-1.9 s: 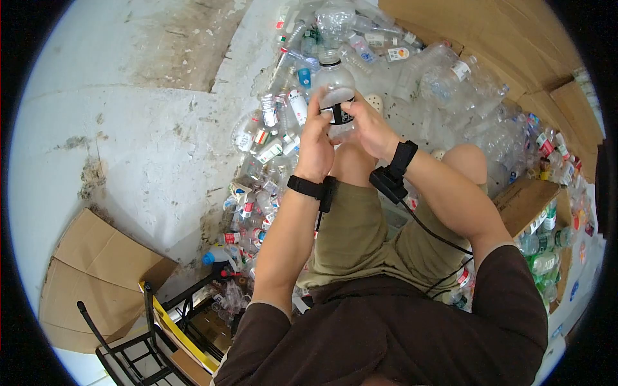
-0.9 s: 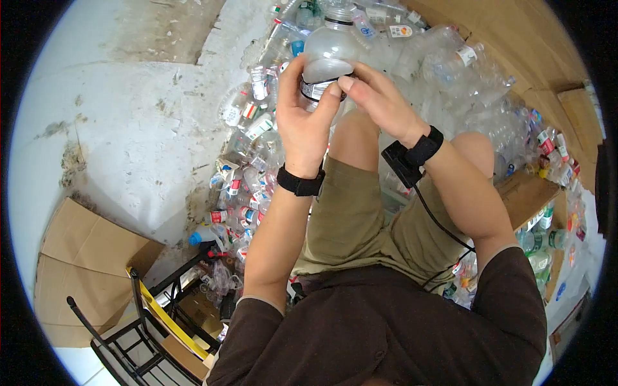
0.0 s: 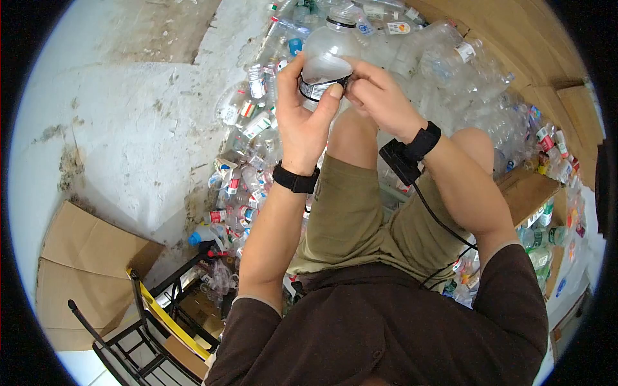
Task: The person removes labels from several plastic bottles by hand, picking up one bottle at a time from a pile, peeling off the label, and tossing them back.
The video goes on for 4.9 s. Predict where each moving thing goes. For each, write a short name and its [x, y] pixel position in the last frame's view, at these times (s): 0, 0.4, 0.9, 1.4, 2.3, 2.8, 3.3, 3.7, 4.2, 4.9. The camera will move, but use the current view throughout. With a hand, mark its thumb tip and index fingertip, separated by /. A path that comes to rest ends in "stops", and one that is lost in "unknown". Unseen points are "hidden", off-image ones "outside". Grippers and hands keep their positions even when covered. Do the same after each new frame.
clear bottle with black neck ring: [328, 60] [323, 60] [317, 60] [326, 60] [314, 58] [312, 61] [324, 129] [270, 92] hidden hidden
black and white label: [321, 90] [315, 91] [310, 89] [316, 87] [310, 85] [318, 84] [333, 87] [354, 76] [454, 69] [393, 61]
left hand: [337, 89]/[307, 57] [336, 89]/[297, 58] [332, 86]/[290, 58] [334, 87]/[297, 56] [328, 81]/[292, 58] [334, 94]/[301, 60] [290, 142]/[306, 106] [265, 102]/[260, 91] [445, 49]/[431, 31] [383, 71]/[390, 53]
right hand: [348, 81]/[329, 66] [341, 77]/[328, 61] [341, 80]/[338, 71] [346, 73]/[342, 74] [335, 75]/[340, 87] [333, 78]/[334, 87] [364, 54]/[361, 62] [378, 48]/[380, 55] [451, 65]/[453, 64] [404, 50]/[406, 42]

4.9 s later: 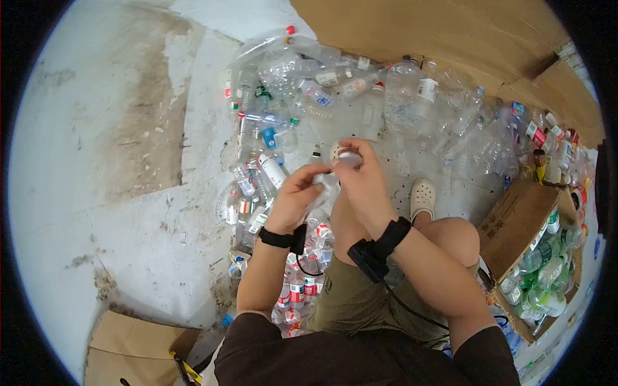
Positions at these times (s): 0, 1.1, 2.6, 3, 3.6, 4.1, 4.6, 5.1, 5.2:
large clear plastic jug: [280, 70] [280, 70] [275, 71] [344, 73] [473, 91] stops
tall pH 9.0 bottle with black cap: hidden hidden [296, 89] [296, 89] [296, 89] [325, 116] [326, 116] [268, 239] [269, 286]
transparent printed pH label: hidden hidden hidden hidden hidden hidden [316, 116] [260, 245] [268, 289]
left hand: [324, 192]/[328, 166] [330, 54]/[334, 59] [272, 87]/[267, 79] [344, 97]/[341, 84] [403, 86]/[401, 75] [324, 126]/[319, 110] [320, 125]/[320, 97] [258, 265]/[247, 204] [274, 320]/[242, 246]
right hand: [336, 164]/[340, 148] [366, 124]/[370, 119] [367, 125]/[368, 116] [366, 127]/[367, 118] [375, 118]/[376, 108] [357, 131]/[356, 123] [367, 106]/[380, 106] [328, 274]/[305, 237] [325, 323]/[300, 285]

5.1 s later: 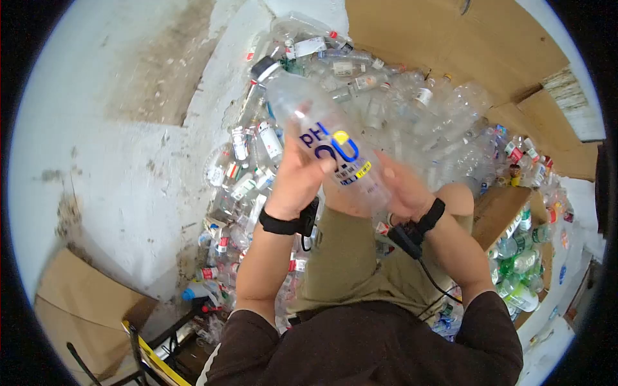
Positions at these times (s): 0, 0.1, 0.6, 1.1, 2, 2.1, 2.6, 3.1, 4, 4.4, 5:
tall pH 9.0 bottle with black cap: [326, 142] [326, 181] [365, 284] [367, 289] [393, 329] [394, 329] [359, 311] [362, 308] [357, 297] [357, 290] [365, 301]
transparent printed pH label: [319, 145] [324, 187] [372, 313] hidden hidden hidden [381, 326] hidden hidden hidden [373, 331]
left hand: [325, 153]/[312, 108] [335, 214]/[305, 138] [373, 309]/[334, 259] [374, 311]/[332, 273] [362, 343]/[357, 304] [363, 345]/[358, 300] [363, 333]/[345, 275] [364, 343]/[355, 273] [364, 324]/[354, 265] [360, 310]/[358, 266] [369, 325]/[364, 275]
right hand: [388, 170]/[351, 154] [385, 219]/[342, 198] [369, 311]/[380, 267] [374, 309]/[379, 273] [394, 353]/[403, 285] [403, 356]/[405, 282] [362, 340]/[390, 302] [374, 326]/[385, 292] [367, 312]/[383, 278] [370, 305]/[383, 272] [377, 320]/[392, 282]

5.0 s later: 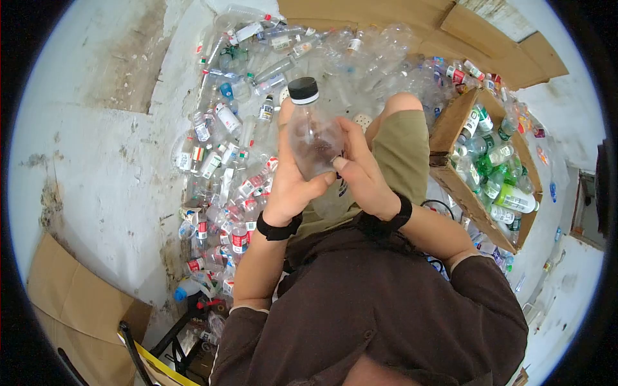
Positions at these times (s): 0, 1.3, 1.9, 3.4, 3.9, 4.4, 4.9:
tall pH 9.0 bottle with black cap: [317, 143] [314, 138] [317, 138] [318, 144] [308, 144] [239, 129] [254, 147]
transparent printed pH label: [342, 185] hidden hidden [348, 173] [337, 163] [432, 155] [349, 151]
left hand: [333, 175]/[306, 116] [327, 158]/[281, 113] [330, 162]/[289, 116] [334, 175]/[296, 113] [313, 139]/[291, 114] [182, 135]/[194, 124] [196, 142]/[197, 124]
right hand: [339, 165]/[335, 119] [340, 149]/[340, 146] [342, 150]/[345, 145] [337, 159]/[349, 168] [330, 168]/[343, 176] [454, 157]/[438, 150] [346, 133]/[347, 135]

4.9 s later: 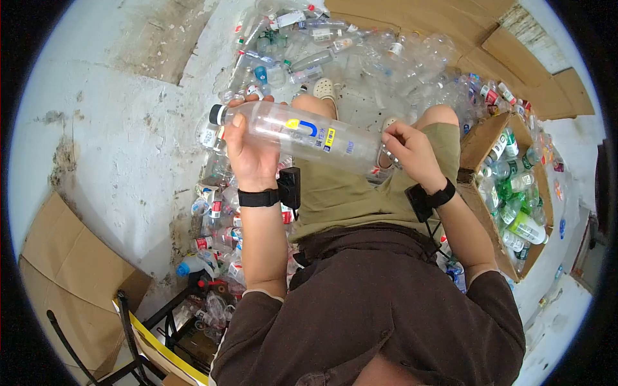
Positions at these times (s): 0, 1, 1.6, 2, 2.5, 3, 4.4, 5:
tall pH 9.0 bottle with black cap: [301, 134] [340, 144] [346, 122] [470, 75] [453, 74] stops
clear bottle with green neck ring: [311, 61] [311, 61] [311, 61] [311, 61] [311, 61] [311, 61] [390, 40] [393, 47]
left hand: [239, 119]/[241, 101] [338, 128]/[325, 100] [297, 90]/[301, 80] [334, 109]/[330, 88] [346, 106]/[344, 84] [359, 103]/[361, 82] [393, 42]/[382, 41] [301, 80]/[297, 68]
right hand: [388, 136]/[388, 138] [360, 161]/[353, 133] [382, 162]/[386, 120] [473, 87]/[470, 91] [459, 74]/[460, 83] [436, 63]/[432, 62] [368, 42]/[368, 43] [364, 42]/[362, 42]

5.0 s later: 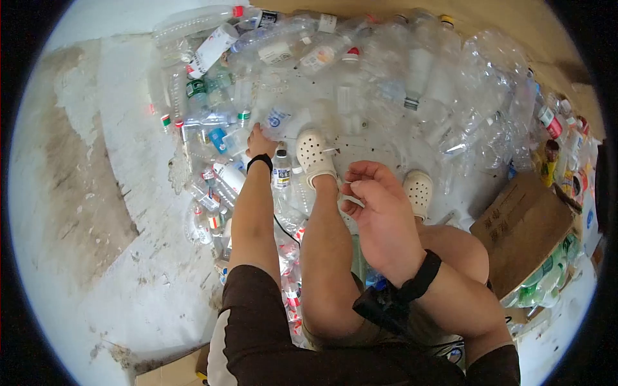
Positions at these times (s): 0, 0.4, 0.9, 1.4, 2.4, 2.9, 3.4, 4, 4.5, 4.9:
small white bottle with blue lettering: [274, 124] [292, 132] [240, 325] [232, 315] hidden hidden hidden hidden hidden hidden
clear bottle with white cap: hidden hidden hidden hidden hidden hidden [234, 136] [245, 121] [434, 59] hidden
left hand: [271, 143]/[259, 122] [280, 156]/[258, 125] [211, 348]/[156, 306] [242, 328]/[238, 319] [268, 346]/[268, 340] [267, 308]/[266, 297] [250, 152]/[228, 145] [261, 153]/[253, 147] [424, 110]/[400, 81] [413, 97]/[393, 68]
right hand: [357, 183]/[353, 169] [354, 177]/[354, 159] [285, 343]/[276, 281] [281, 249]/[271, 228] [330, 203]/[324, 191] [296, 297]/[290, 282] [304, 223]/[297, 212] [306, 218]/[300, 207] [340, 191]/[341, 172] [359, 170]/[355, 152]

